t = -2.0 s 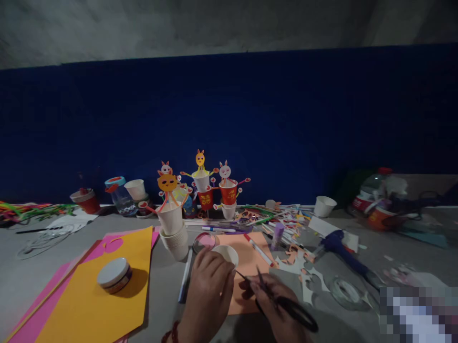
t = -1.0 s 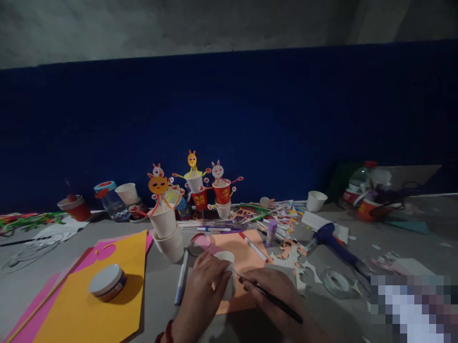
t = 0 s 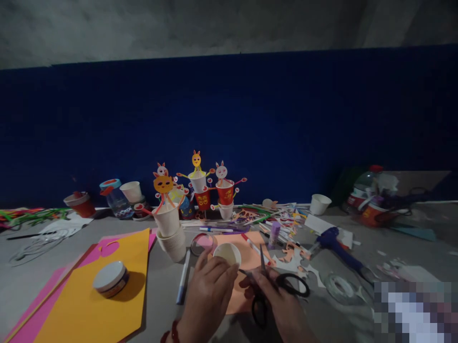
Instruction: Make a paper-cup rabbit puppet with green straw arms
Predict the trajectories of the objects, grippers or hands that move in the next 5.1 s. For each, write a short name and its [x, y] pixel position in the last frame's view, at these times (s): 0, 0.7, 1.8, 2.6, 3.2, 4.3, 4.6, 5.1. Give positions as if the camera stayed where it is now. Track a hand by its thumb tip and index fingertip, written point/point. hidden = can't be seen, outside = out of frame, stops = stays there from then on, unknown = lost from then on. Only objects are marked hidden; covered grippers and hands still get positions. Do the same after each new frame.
white paper cup: [227, 259] [234, 281] [242, 258] [244, 253] [247, 257] [248, 266] [243, 254] [242, 249]
black-handled scissors: [268, 283] [263, 310] [263, 317] [265, 284] [264, 307] [264, 321] [264, 287] [271, 297]
left hand: [232, 274]/[242, 273] [233, 276]/[239, 278] [237, 271]/[235, 274] [237, 271]/[236, 280] [237, 270]/[235, 277] [237, 273]/[235, 283] [238, 271]/[236, 280] [229, 263]/[221, 255]
right hand: [252, 268]/[247, 281] [244, 294]/[239, 298] [243, 287]/[236, 291] [250, 274]/[244, 284] [247, 285]/[239, 288] [244, 291]/[240, 296] [247, 277]/[245, 292] [249, 279]/[245, 285]

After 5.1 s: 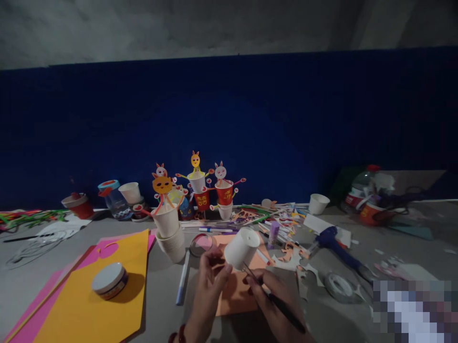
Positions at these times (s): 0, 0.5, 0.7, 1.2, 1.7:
white paper cup: [241, 249] [233, 258] [232, 258] [228, 264] [227, 267]
black-handled scissors: [270, 296] [269, 297] [267, 292] [267, 293] [269, 283]
left hand: [229, 263]/[221, 255] [231, 266]/[227, 247] [228, 269]/[218, 248] [233, 276]/[228, 252] [233, 278]/[222, 254]
right hand: [249, 279]/[244, 284] [248, 284]/[243, 299] [251, 279]/[242, 288] [248, 282]/[244, 294] [253, 274]/[246, 283]

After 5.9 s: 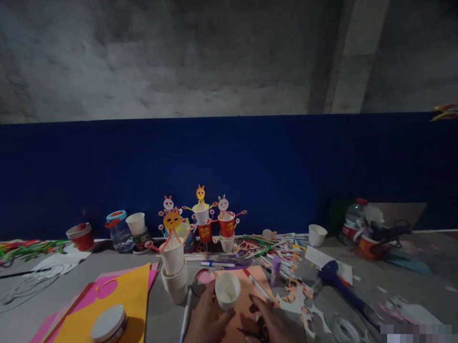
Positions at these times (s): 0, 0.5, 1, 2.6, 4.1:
white paper cup: [228, 291] [216, 290] [205, 296] [202, 307] [204, 309]
red cup puppet with white rabbit face: [227, 225] [227, 225] [227, 225] [232, 218] [243, 321]
left hand: [227, 310]/[227, 284] [215, 306]/[214, 293] [204, 309]/[203, 280] [210, 314]/[208, 298] [237, 336]/[232, 305]

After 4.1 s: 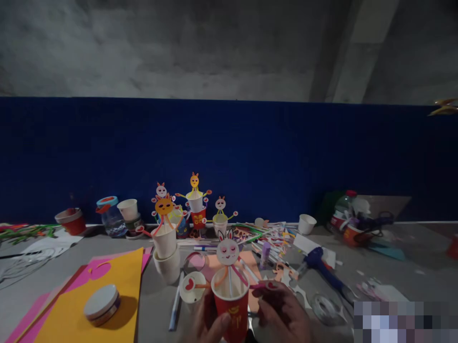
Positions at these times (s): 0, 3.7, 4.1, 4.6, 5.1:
red cup puppet with white rabbit face: [231, 301] [231, 314] [233, 316] stops
blue hot glue gun: [321, 266] [301, 297] [295, 299] stops
left hand: [224, 314]/[221, 287] [224, 324]/[226, 281] [227, 330]/[229, 283] stops
right hand: [263, 298]/[257, 287] [302, 322]/[297, 323] [300, 325]/[297, 328] [297, 321]/[297, 327] [299, 326]/[298, 328]

